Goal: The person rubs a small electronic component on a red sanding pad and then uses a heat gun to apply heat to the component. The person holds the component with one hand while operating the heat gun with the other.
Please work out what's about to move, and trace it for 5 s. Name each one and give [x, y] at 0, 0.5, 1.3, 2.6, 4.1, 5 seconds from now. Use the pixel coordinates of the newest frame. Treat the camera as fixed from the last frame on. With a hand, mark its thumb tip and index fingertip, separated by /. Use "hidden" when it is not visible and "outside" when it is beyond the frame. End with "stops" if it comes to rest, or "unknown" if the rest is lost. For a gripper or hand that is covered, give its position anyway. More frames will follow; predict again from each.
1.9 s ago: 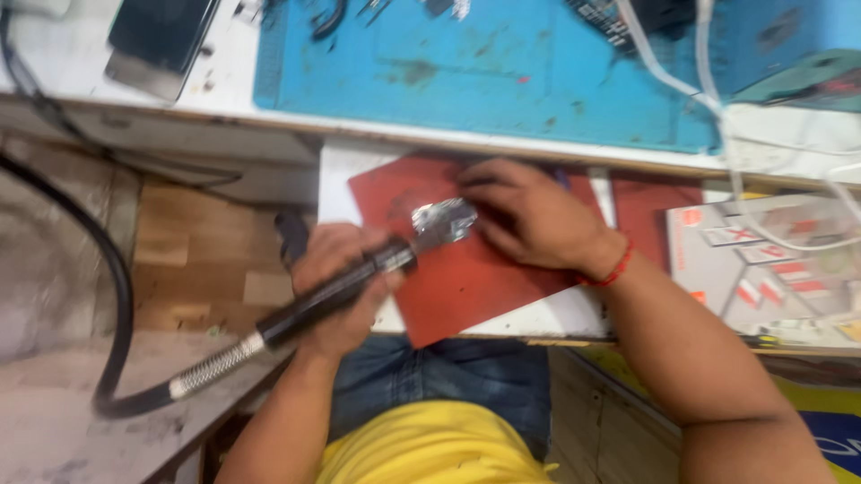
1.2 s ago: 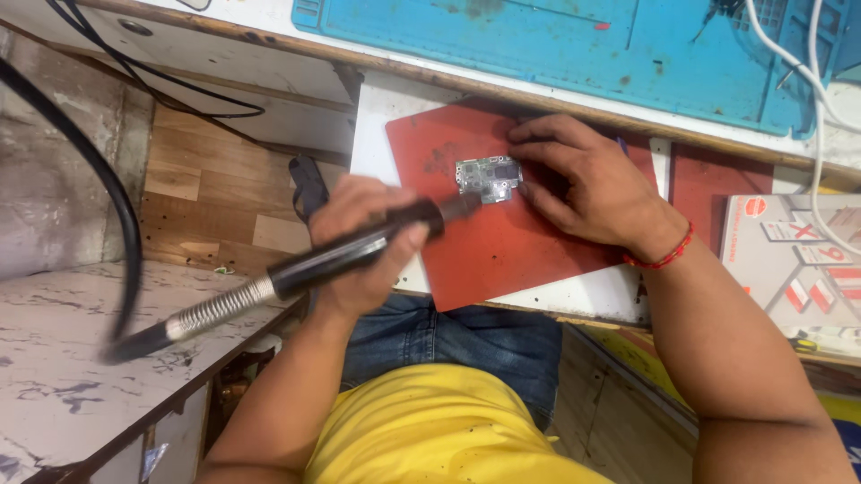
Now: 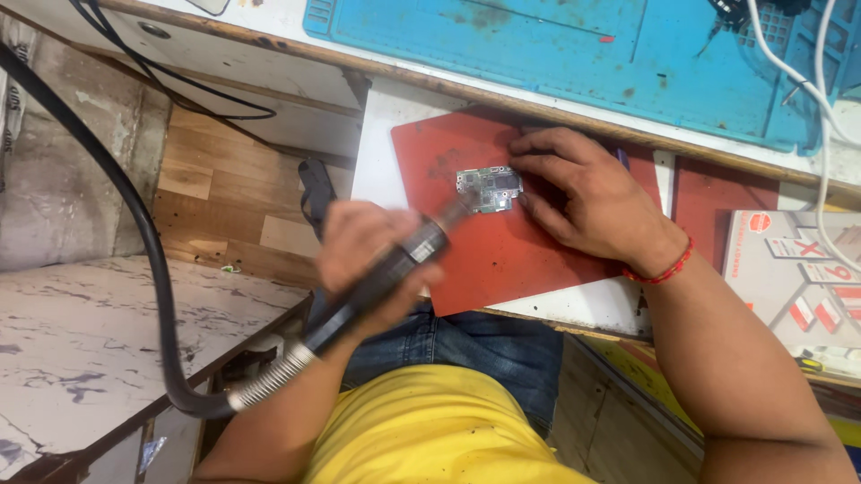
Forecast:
black heat gun with hose: [374, 285] [403, 319] [395, 316] [366, 261] [352, 255] [362, 267]
left hand: [444, 272]/[412, 237] [459, 286]/[433, 252] [459, 284]/[428, 246] [435, 235]/[418, 208] [419, 229]/[403, 200] [429, 255]/[419, 217]

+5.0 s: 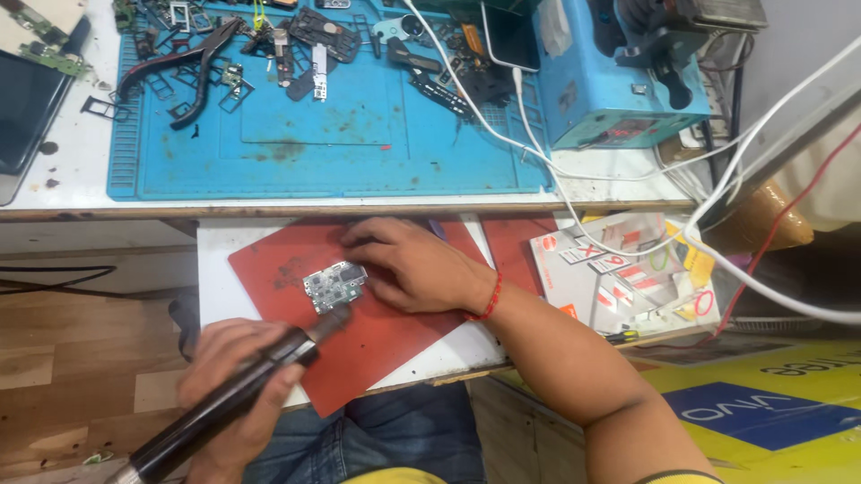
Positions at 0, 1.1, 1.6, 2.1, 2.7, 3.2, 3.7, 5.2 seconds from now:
black heat gun with hose: [226, 401] [202, 388] [214, 394] [208, 397] [213, 390] [224, 390] [222, 390] [204, 378]
left hand: [292, 363]/[273, 332] [271, 350]/[251, 320] [280, 361]/[258, 330] [277, 357]/[253, 332] [282, 355]/[257, 334] [290, 356]/[268, 329] [290, 355]/[265, 327] [282, 350]/[264, 325]
right hand: [377, 285]/[350, 258] [375, 293]/[343, 267] [368, 295]/[338, 265] [365, 292]/[337, 268] [360, 295]/[337, 269] [369, 294]/[342, 267] stops

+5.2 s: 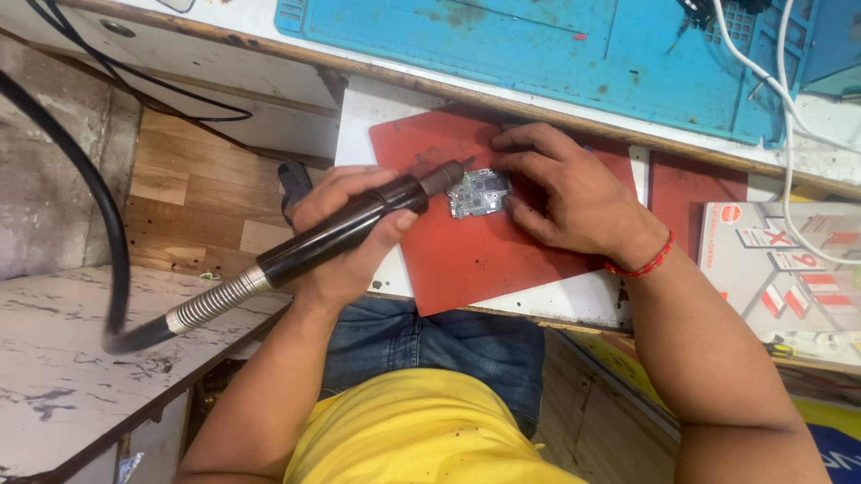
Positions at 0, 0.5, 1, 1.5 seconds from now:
black heat gun with hose: [342, 230] [343, 234] [309, 243] [341, 211]
left hand: [421, 229]/[406, 196] [423, 234]/[404, 197] [374, 226]/[369, 209] [393, 243]/[391, 210]

